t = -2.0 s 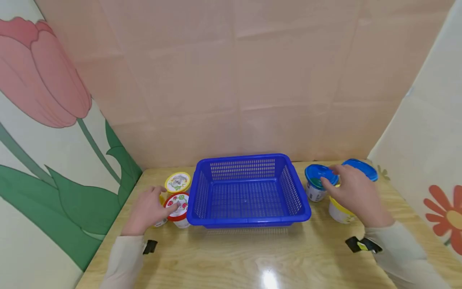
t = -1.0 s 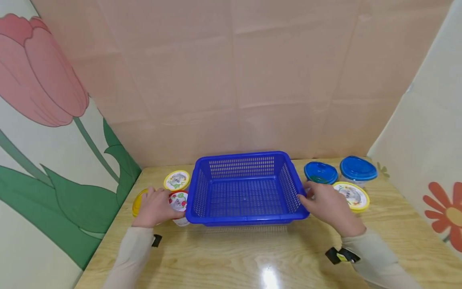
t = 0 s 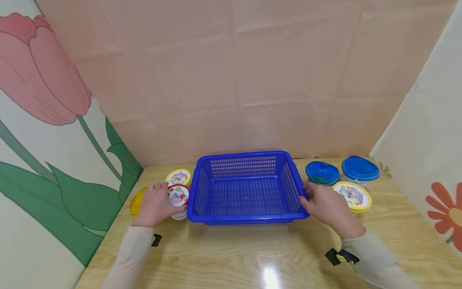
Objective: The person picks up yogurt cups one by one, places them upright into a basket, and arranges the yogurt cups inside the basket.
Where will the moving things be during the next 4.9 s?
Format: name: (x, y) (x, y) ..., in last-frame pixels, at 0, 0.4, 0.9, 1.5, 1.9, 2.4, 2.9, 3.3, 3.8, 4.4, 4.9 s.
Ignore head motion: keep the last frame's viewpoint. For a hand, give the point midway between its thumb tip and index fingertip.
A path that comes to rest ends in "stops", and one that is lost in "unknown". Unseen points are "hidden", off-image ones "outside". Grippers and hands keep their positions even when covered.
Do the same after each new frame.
yogurt cup with red-rimmed lid: (179, 201) (177, 197) (176, 189) (177, 185) (177, 180) (185, 174) (197, 172) (202, 169) (209, 168) (212, 172) (214, 176)
left hand: (186, 198) (183, 190) (180, 183) (182, 177) (183, 172) (190, 166) (203, 165) (209, 162) (216, 159) (220, 161) (221, 166)

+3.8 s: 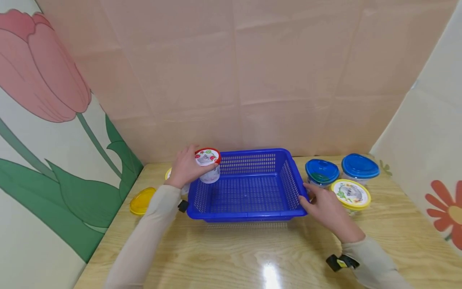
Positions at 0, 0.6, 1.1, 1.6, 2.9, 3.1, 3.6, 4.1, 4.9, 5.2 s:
yogurt cup with red-rimmed lid: (209, 165) (211, 169) (214, 173) (217, 173) stops
left hand: (216, 156) (219, 159) (221, 163) (225, 164) (225, 174) (225, 174) (225, 175) (223, 167) (192, 176) (172, 175)

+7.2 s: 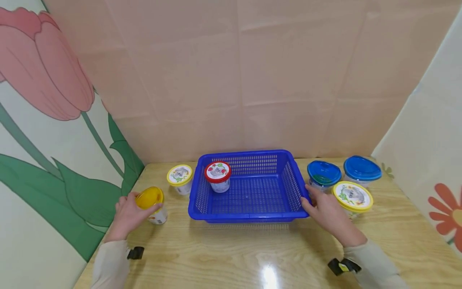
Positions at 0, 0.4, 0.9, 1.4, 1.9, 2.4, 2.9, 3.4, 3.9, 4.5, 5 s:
yogurt cup with solid yellow lid: (152, 205) (154, 203) (157, 198) (159, 193) (162, 189) (165, 184) (171, 180) (180, 176) (194, 175) (207, 180) (211, 182)
left hand: (158, 200) (160, 198) (162, 192) (164, 188) (166, 183) (170, 179) (177, 175) (185, 170) (199, 169) (213, 173) (217, 176)

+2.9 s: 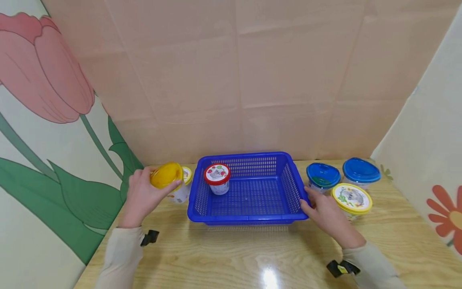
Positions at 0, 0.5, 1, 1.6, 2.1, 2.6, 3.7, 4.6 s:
yogurt cup with solid yellow lid: (170, 182) (179, 178) (192, 177) (205, 182) (208, 184) (211, 190) (215, 196) (215, 197)
left hand: (177, 177) (185, 172) (198, 172) (213, 175) (216, 178) (220, 185) (224, 192) (224, 192)

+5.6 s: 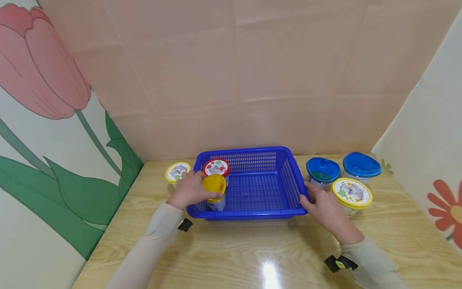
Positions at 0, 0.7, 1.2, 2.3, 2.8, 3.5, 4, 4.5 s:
left hand: (222, 189) (196, 169) (186, 167) (188, 172) (187, 172) stops

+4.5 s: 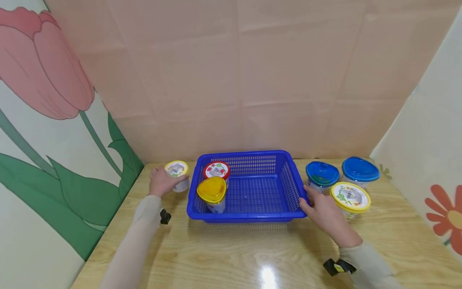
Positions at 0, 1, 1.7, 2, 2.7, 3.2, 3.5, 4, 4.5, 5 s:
yogurt cup with yellow-rimmed picture lid: (178, 176) (178, 165) (181, 160) (183, 157) (193, 153) (199, 151) (204, 150) (214, 147) (225, 151) (232, 155)
left hand: (184, 173) (185, 162) (187, 157) (190, 155) (199, 149) (206, 147) (211, 146) (222, 145) (233, 148) (240, 150)

